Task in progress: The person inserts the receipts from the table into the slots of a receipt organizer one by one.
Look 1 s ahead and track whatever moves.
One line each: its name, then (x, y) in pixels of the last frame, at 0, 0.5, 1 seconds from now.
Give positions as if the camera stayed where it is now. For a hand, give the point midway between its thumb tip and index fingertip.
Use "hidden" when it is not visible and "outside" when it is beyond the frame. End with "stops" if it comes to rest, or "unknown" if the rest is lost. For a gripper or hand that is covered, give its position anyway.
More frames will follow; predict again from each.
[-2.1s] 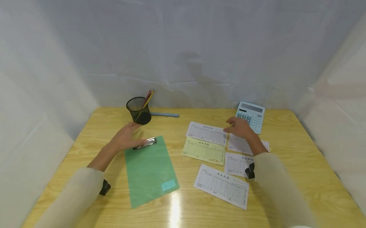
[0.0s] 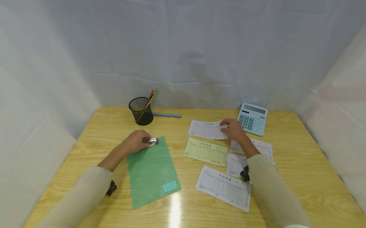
small white receipt: (209, 130) (209, 125) (202, 122)
right hand: (215, 126) (213, 120) (199, 116)

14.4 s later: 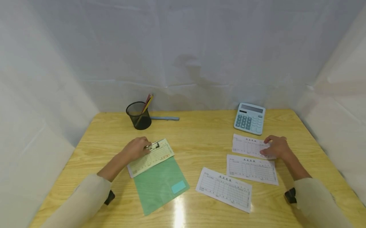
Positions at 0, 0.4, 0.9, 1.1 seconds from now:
right hand: (256, 147) (256, 149) (255, 143) (253, 138)

